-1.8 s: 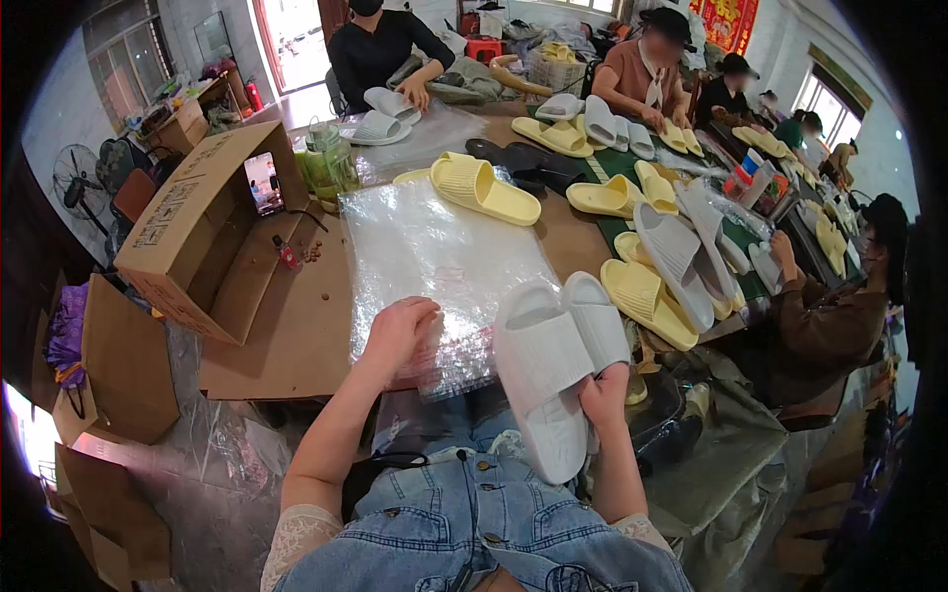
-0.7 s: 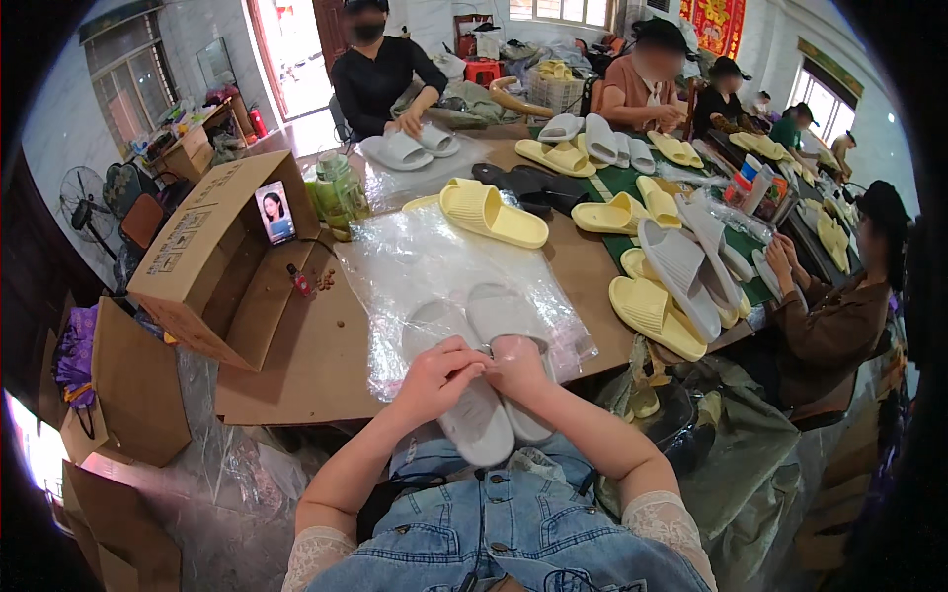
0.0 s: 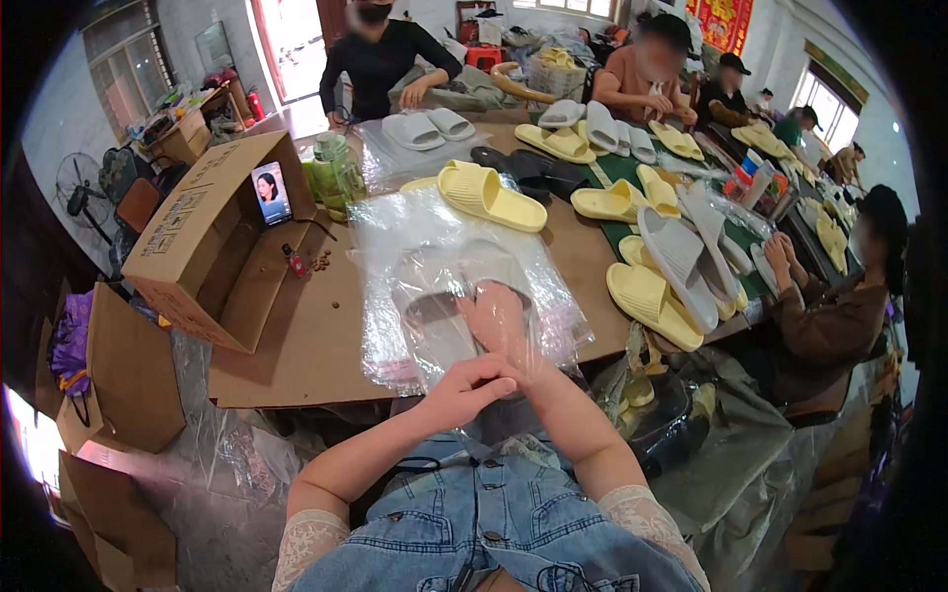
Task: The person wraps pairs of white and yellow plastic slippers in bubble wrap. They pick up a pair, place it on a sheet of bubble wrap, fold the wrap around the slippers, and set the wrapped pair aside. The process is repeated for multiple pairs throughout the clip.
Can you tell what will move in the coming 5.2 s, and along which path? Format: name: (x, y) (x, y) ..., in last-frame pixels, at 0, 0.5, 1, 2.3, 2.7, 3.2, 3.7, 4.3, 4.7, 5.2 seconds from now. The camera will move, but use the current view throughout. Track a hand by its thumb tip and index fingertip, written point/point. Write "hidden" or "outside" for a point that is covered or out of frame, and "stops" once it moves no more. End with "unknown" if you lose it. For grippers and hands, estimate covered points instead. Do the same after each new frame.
pair of light grey slippers: (467, 311) (514, 313) (713, 333) (650, 412) stops
clear plastic bag: (474, 318) (517, 326) (710, 346) (650, 412) stops
pair of light grey slippers: (714, 232) (714, 232) (714, 232) (714, 232) (715, 228) (658, 147) (546, 173) (441, 276) (450, 270) (479, 278)
left hand: (510, 386)/(522, 384) (484, 407)/(493, 368) (442, 296)/(437, 278) (454, 310)/(443, 285) (456, 309)/(443, 287) (459, 307)/(446, 284) (461, 309)/(448, 286) (460, 316)/(446, 286) (455, 319)/(447, 293) (453, 318)/(449, 296)
right hand: (458, 297)/(478, 304) (500, 315)/(514, 324) (705, 357)/(715, 343) (702, 321)/(715, 300) (727, 271)/(738, 262) (718, 212)/(733, 197) (619, 224)/(629, 212) (471, 318)/(474, 280) (450, 263)/(472, 234) (478, 264)/(493, 256)

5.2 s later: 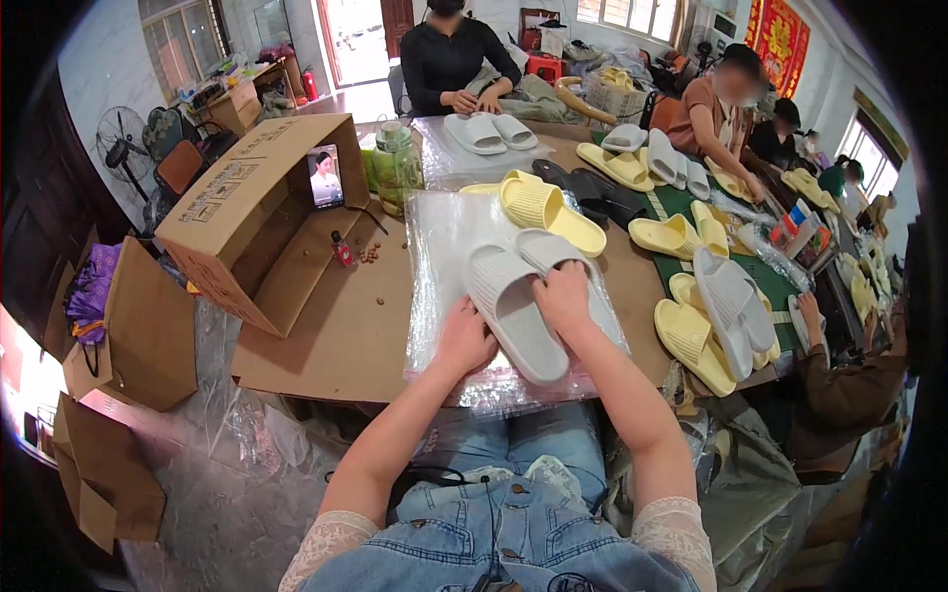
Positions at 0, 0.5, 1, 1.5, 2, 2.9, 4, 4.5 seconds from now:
pair of light grey slippers: (533, 296) (537, 308) (539, 309) stops
right hand: (531, 280)/(547, 274) (537, 302)/(553, 310) (536, 302)/(555, 313) (540, 302)/(556, 314) (539, 302)/(554, 313) (547, 306)/(561, 317) stops

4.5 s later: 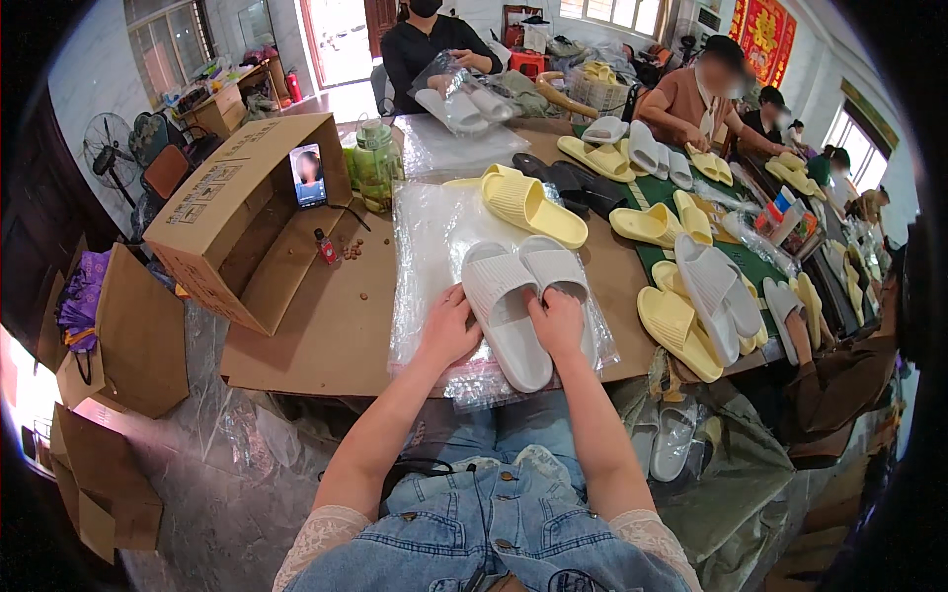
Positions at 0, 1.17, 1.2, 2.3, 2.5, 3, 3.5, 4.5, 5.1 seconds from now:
pair of light grey slippers: (526, 303) (636, 347) (636, 349) (555, 382) (558, 364) (543, 390) (517, 348) (532, 310) (527, 309)
clear plastic bag: (498, 296) (498, 296) (498, 296) (501, 295) (495, 296) (495, 294) (504, 317) (524, 318) (524, 315)
left hand: (481, 321)/(478, 293) (490, 362)/(493, 319) (488, 362)/(491, 321) (527, 340)/(534, 332) (517, 338)/(523, 331) (521, 355)/(524, 347) (562, 392)/(569, 383) (501, 310)/(500, 273) (485, 313)/(481, 273)
right hand: (528, 297)/(543, 308) (649, 354)/(643, 341) (649, 357)/(643, 345) (542, 379)/(561, 385) (550, 360)/(567, 366) (545, 387)/(563, 392) (514, 358)/(527, 356) (516, 419)/(511, 383) (526, 294)/(557, 303)

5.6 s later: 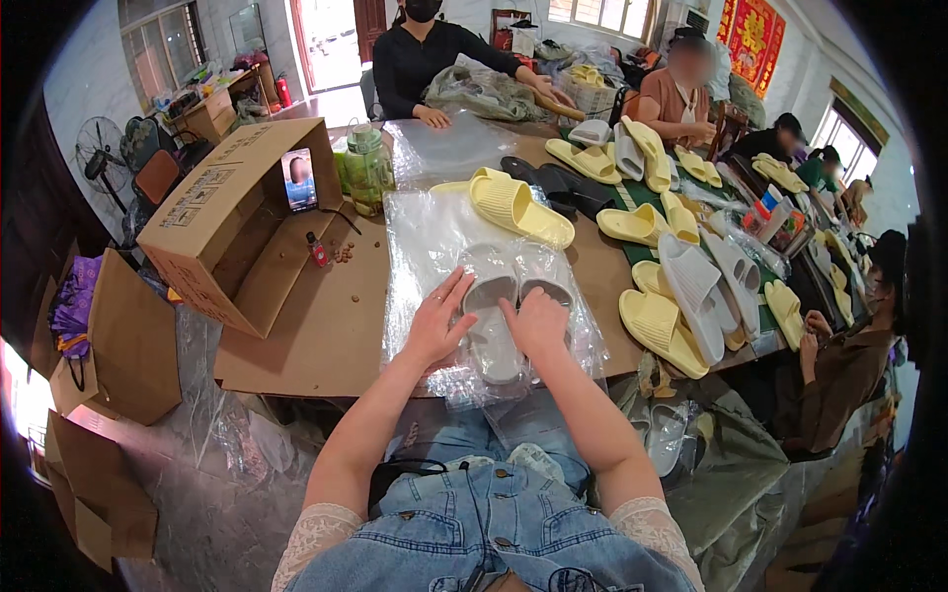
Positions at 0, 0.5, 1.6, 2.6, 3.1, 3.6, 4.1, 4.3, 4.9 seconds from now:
pair of light grey slippers: (515, 308) (521, 321) (687, 454) (679, 452) stops
clear plastic bag: (515, 315) (525, 329) (687, 454) (679, 452) stops
pair of light grey slippers: (735, 272) (735, 272) (735, 272) (737, 275) (750, 240) (666, 191) (508, 303) (513, 306) (517, 317)
left hand: (477, 317)/(470, 276) (457, 303)/(455, 278) (449, 299)/(449, 295) (453, 304)/(454, 301) (458, 307)/(459, 303) (460, 306)/(459, 302) (465, 317)/(456, 292) (467, 315)/(455, 289) (457, 315)/(459, 300)
right hand: (506, 301)/(532, 304) (528, 314)/(537, 319) (692, 442)/(697, 448) (732, 319)/(744, 317) (746, 286)/(757, 278) (688, 278)/(703, 240) (482, 379)/(494, 338) (502, 332)/(534, 295) (522, 308)/(532, 298)

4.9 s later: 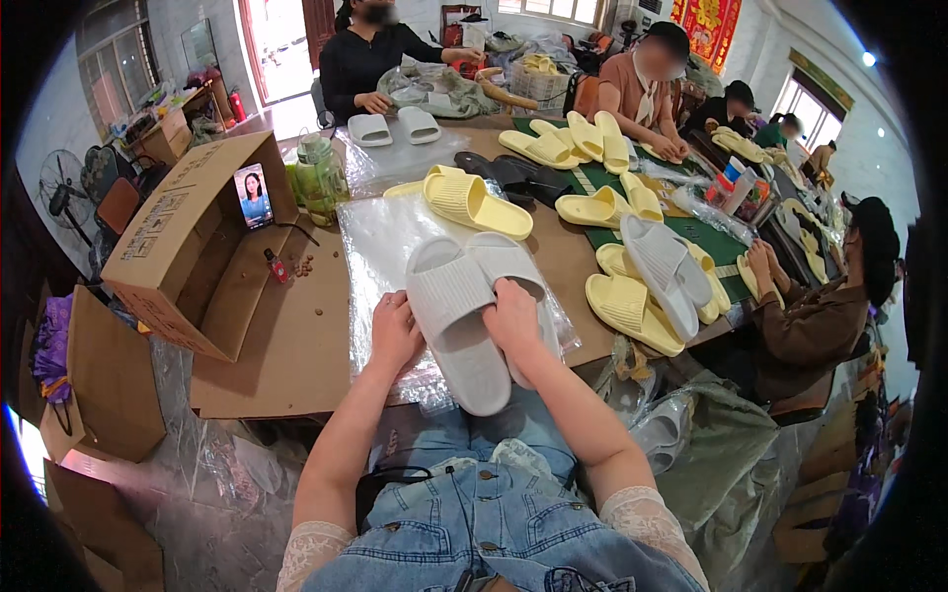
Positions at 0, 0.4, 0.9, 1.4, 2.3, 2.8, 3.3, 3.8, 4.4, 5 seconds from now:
pair of light grey slippers: (481, 314) (483, 315) (478, 307) (497, 327) (496, 328) (495, 328) (496, 328) (497, 328) (513, 343) (514, 343)
right hand: (486, 304)/(495, 293) (476, 312)/(503, 297) (480, 293)/(497, 301) (495, 318)/(516, 329) (495, 315)/(514, 328) (496, 315)/(513, 327) (496, 316)/(514, 328) (499, 320)/(516, 331) (515, 341)/(532, 350) (515, 340)/(531, 349)

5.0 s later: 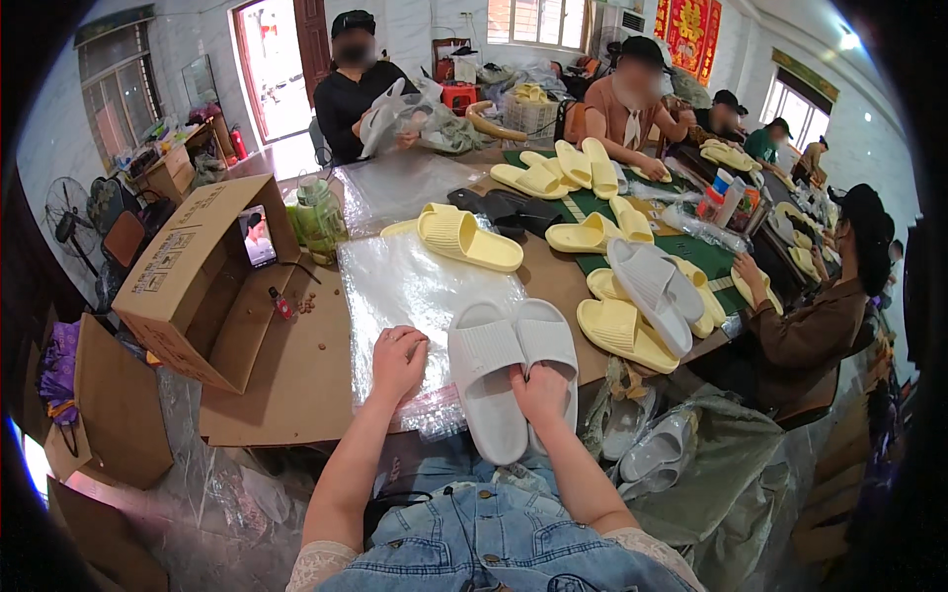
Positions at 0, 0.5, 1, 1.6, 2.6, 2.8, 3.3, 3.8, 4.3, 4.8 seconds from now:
pair of light grey slippers: (512, 371) (513, 372) (572, 381) (530, 404) (500, 396) (495, 390) (489, 332) (473, 326) stops
clear plastic bag: (441, 329) (441, 329) (441, 329) (438, 333) (455, 332) (454, 334) (490, 343) (477, 344) stops
left hand: (423, 344)/(423, 341) (423, 346)/(423, 341) (453, 381)/(438, 341) (436, 349)/(436, 346) (489, 378)/(492, 368) (498, 391)/(502, 381) (526, 445)/(534, 438) (458, 372)/(454, 357) (432, 336)/(415, 302) (426, 338)/(414, 313)
right hand: (510, 367)/(528, 376) (510, 370)/(528, 375) (578, 391)/(580, 386) (551, 416)/(549, 393) (499, 400)/(515, 399) (492, 398)/(505, 397) (495, 334)/(510, 349) (480, 342)/(493, 319) (495, 325)/(507, 332) (466, 323)/(491, 319)

